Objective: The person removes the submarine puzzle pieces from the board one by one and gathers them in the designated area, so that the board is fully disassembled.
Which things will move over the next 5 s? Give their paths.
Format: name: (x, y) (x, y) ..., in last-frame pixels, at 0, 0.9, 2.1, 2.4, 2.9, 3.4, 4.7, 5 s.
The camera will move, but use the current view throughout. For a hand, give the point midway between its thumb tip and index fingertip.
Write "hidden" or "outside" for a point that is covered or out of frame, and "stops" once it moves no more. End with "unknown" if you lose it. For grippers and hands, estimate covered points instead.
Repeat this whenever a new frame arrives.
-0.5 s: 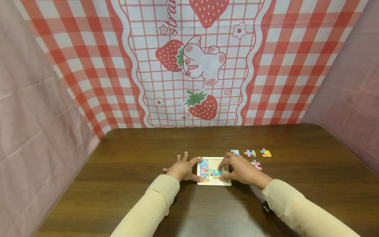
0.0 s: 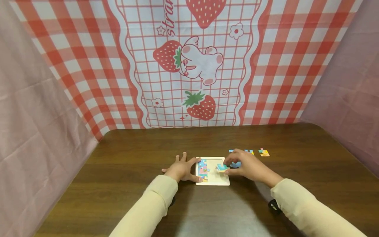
teal and yellow edge puzzle piece: (221, 168) (253, 163) (269, 165) stops
right hand: (227, 169) (257, 164) (273, 164) (266, 160) (240, 161) (220, 161) (208, 166) (209, 167)

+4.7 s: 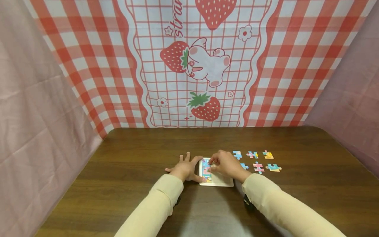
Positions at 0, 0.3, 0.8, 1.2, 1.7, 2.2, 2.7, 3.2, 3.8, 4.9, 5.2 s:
blue corner puzzle piece with pink spot: (207, 163) (211, 165) (214, 165) (215, 164) (219, 163) (233, 163) (244, 175) stops
right hand: (212, 167) (214, 168) (218, 166) (220, 166) (224, 163) (238, 165) (249, 175) (249, 178) (238, 167) (214, 169) (213, 171)

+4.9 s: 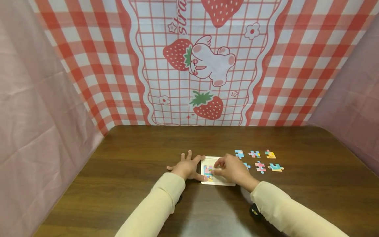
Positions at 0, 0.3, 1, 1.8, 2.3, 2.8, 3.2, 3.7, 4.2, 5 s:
pink multicolored edge puzzle piece: (208, 169) (208, 169) (214, 164) (218, 166) (227, 165) (244, 165) (260, 169) (266, 179) (266, 180) hidden
right hand: (216, 170) (215, 171) (221, 167) (222, 167) (232, 165) (248, 166) (263, 170) (270, 179) (269, 179) (235, 169)

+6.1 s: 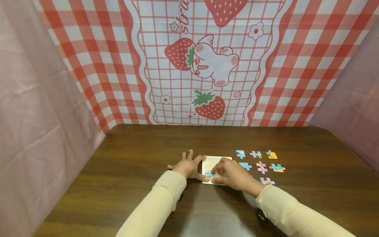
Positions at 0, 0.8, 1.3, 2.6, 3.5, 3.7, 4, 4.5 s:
teal and orange corner puzzle piece: (210, 176) (217, 173) (218, 173) (269, 172) (284, 180) stops
right hand: (214, 177) (222, 173) (223, 173) (275, 172) (289, 180) (289, 181) (288, 181) (283, 176)

